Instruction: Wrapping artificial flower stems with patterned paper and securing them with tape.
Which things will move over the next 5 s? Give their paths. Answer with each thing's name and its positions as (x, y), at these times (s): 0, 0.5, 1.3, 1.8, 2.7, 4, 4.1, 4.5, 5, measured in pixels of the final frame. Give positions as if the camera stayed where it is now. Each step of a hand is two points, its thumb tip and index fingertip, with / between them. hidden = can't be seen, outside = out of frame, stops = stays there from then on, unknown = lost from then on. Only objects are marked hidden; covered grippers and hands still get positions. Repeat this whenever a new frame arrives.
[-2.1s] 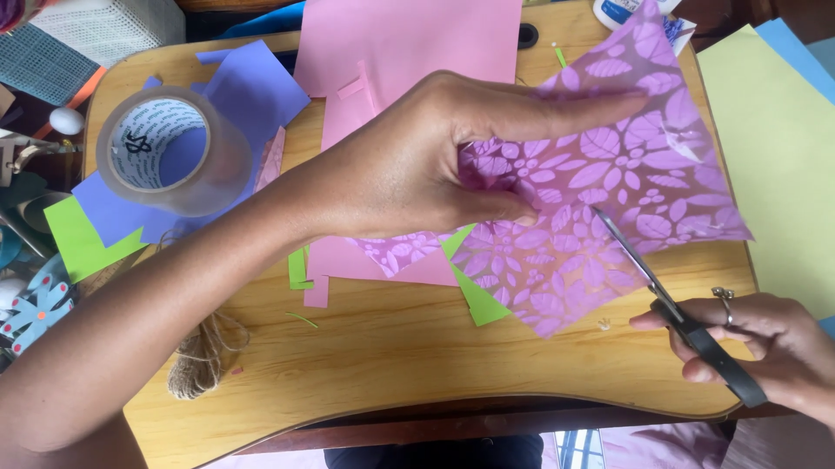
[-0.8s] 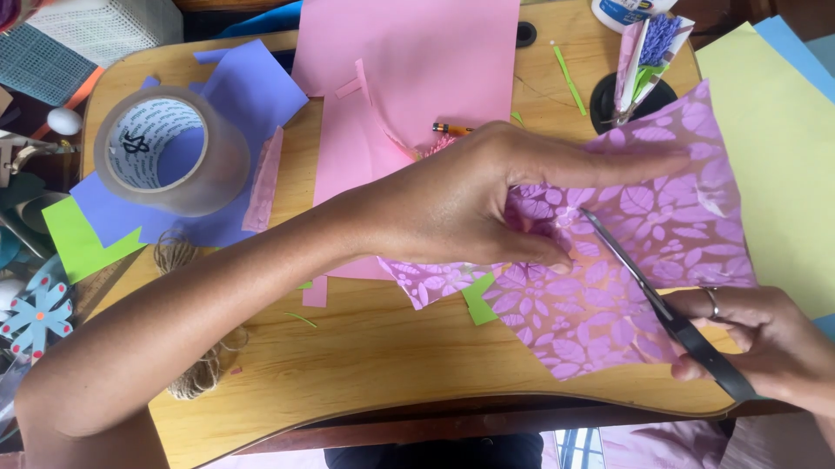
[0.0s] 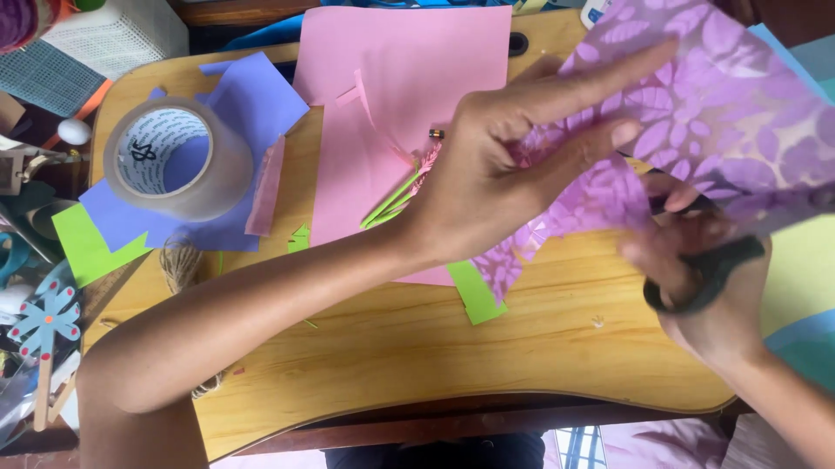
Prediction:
black-handled scissors: (731, 237) (766, 232) (834, 281) (698, 233) (612, 282) stops
large purple floral-patterned sheet: (678, 124) (661, 146) (653, 180) (625, 123) stops
small purple floral-patterned paper piece: hidden (599, 257) (708, 316) (550, 264) (461, 301) (467, 240) (468, 243) (467, 231) (463, 238)
left hand: (629, 139)/(649, 49) (580, 171)/(603, 103) (649, 180)/(653, 93) (522, 247)/(527, 239) (422, 263)/(441, 253) (433, 254)/(438, 244) (436, 257)/(439, 245) (427, 241)/(436, 234) (436, 251)/(436, 257)
right hand: (627, 258)/(668, 214) (643, 238)/(682, 203) (769, 296)/(814, 266) (656, 291)/(662, 245) (503, 291)/(498, 283) (469, 287)/(468, 247) (467, 282)/(461, 251) (462, 290)/(461, 250) (454, 294)/(448, 258)

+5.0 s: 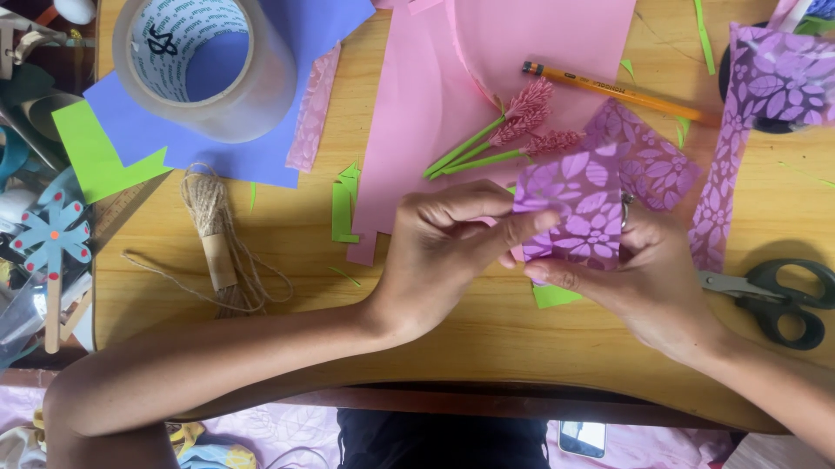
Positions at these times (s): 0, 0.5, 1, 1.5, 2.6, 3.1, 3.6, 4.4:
small purple floral-patterned paper piece: (570, 211) (569, 207) (539, 207) (538, 244) (511, 215) (560, 246) (573, 250) (552, 213)
left hand: (548, 227)/(544, 233) (550, 239)/(560, 229) (548, 234)/(549, 228) (564, 279)/(563, 246) (543, 243)/(547, 214) (551, 275)/(561, 271) (569, 302)/(571, 301) (560, 275)/(556, 268)
right hand: (534, 273)/(531, 228) (556, 256)/(565, 238) (576, 254)/(608, 235) (593, 264)/(597, 251) (599, 255)/(569, 224) (558, 259)/(554, 236) (562, 249)/(566, 228) (556, 251)/(545, 233)

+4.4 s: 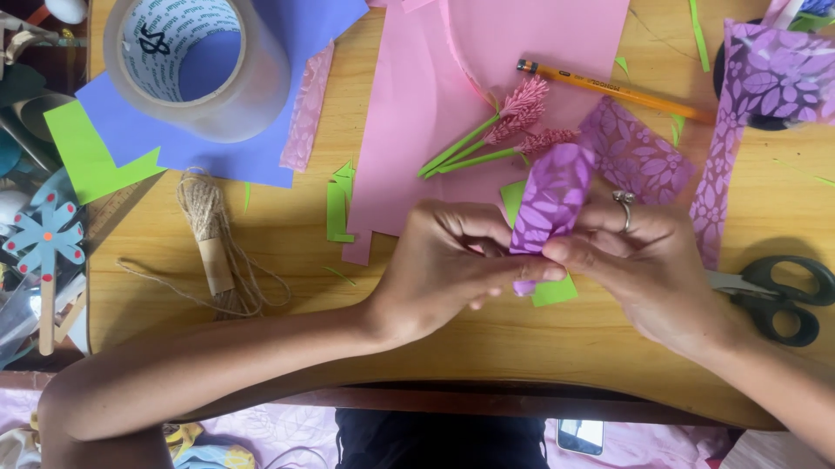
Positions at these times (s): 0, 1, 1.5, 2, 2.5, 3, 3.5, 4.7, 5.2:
black-handled scissors: (761, 292) (761, 292) (761, 292) (761, 292) (761, 292) (761, 292) (761, 292) (792, 326) (717, 330)
small purple floral-patterned paper piece: (548, 212) (556, 186) (581, 221) (581, 220) (568, 201) (576, 231) (577, 240) (597, 228) (610, 275)
left hand: (556, 274)/(552, 268) (538, 229)/(543, 224) (556, 278)/(557, 265) (547, 278)/(547, 277) (550, 263)/(549, 261) (557, 272)/(553, 272) (556, 284)/(556, 279) (540, 262)/(538, 264) (535, 270)/(515, 265)
right hand: (552, 250)/(541, 232) (561, 238)/(566, 222) (594, 231)/(593, 210) (545, 268)/(542, 234) (588, 230)/(599, 250) (596, 212)/(605, 197) (616, 201)/(623, 186) (760, 393)/(776, 314) (653, 394)/(701, 314)

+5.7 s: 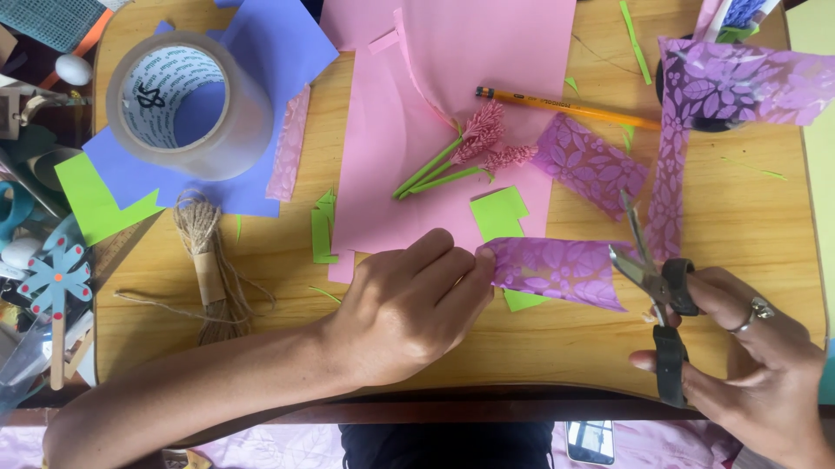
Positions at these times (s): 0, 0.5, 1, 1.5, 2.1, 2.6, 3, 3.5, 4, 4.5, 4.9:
black-handled scissors: (663, 297) (666, 294) (790, 246) (753, 265) (674, 304) stops
small purple floral-patterned paper piece: (558, 271) (556, 271) (461, 306) (421, 285) stops
roll of clear packing tape: (189, 106) (189, 106) (189, 106) (189, 106) (210, 143) (413, 206) (414, 196) (466, 174) (446, 155) (479, 184) (487, 158)
left hand: (491, 269)/(482, 261) (489, 264)/(480, 260) (437, 336)/(422, 347) (251, 187)/(185, 36) (269, 239)/(184, 35) (439, 271)/(485, 162) (432, 301)/(370, 29) (510, 268)/(469, 220) (576, 392)/(557, 363) (469, 228)/(435, 53) (403, 123)/(462, 98)
right hand: (635, 368)/(677, 286) (649, 358)/(670, 290) (743, 322)/(759, 268) unknown

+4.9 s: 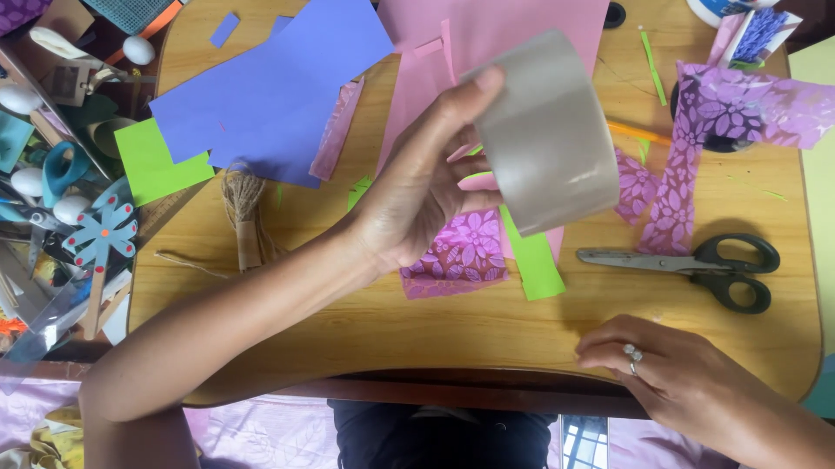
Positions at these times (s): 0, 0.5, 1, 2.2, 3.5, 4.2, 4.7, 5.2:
roll of clear packing tape: (541, 133) (509, 106) (543, 156) (553, 296) (558, 241) (569, 243) (563, 235) (553, 225)
left hand: (484, 90)/(514, 90) (411, 51)/(491, 74) (444, 96)/(528, 117) (495, 161)/(478, 241) (542, 144)/(473, 214) (574, 143)/(550, 222) (540, 134)/(487, 209) (566, 138)/(498, 220)
right hand: (604, 364)/(582, 364) (625, 362)/(619, 367) (601, 269)/(644, 148) (658, 329)/(625, 293) (614, 278)/(610, 171) (584, 297)/(572, 211) (637, 276)/(605, 221) (558, 306)/(558, 237)

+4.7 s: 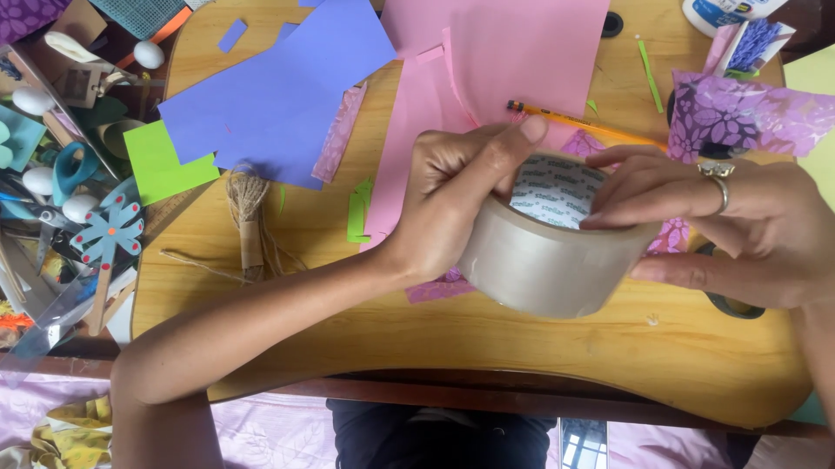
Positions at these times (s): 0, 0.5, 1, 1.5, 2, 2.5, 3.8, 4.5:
roll of clear packing tape: (558, 234) (549, 225) (558, 234) (557, 239) (545, 231) (526, 213) (534, 261) (595, 212)
left hand: (535, 135)/(484, 208) (560, 139)/(495, 218) (601, 158)/(540, 226) (614, 144)/(518, 211) (600, 130)/(503, 206) (579, 95)/(479, 178) (591, 140)/(493, 183) (619, 339)/(613, 105)
right hand: (631, 276)/(600, 222) (554, 305)/(555, 237) (574, 275)/(554, 232) (608, 254)/(572, 217) (612, 249)/(568, 219) (597, 216)/(583, 212) (591, 305)/(619, 302) (641, 207)/(639, 196)

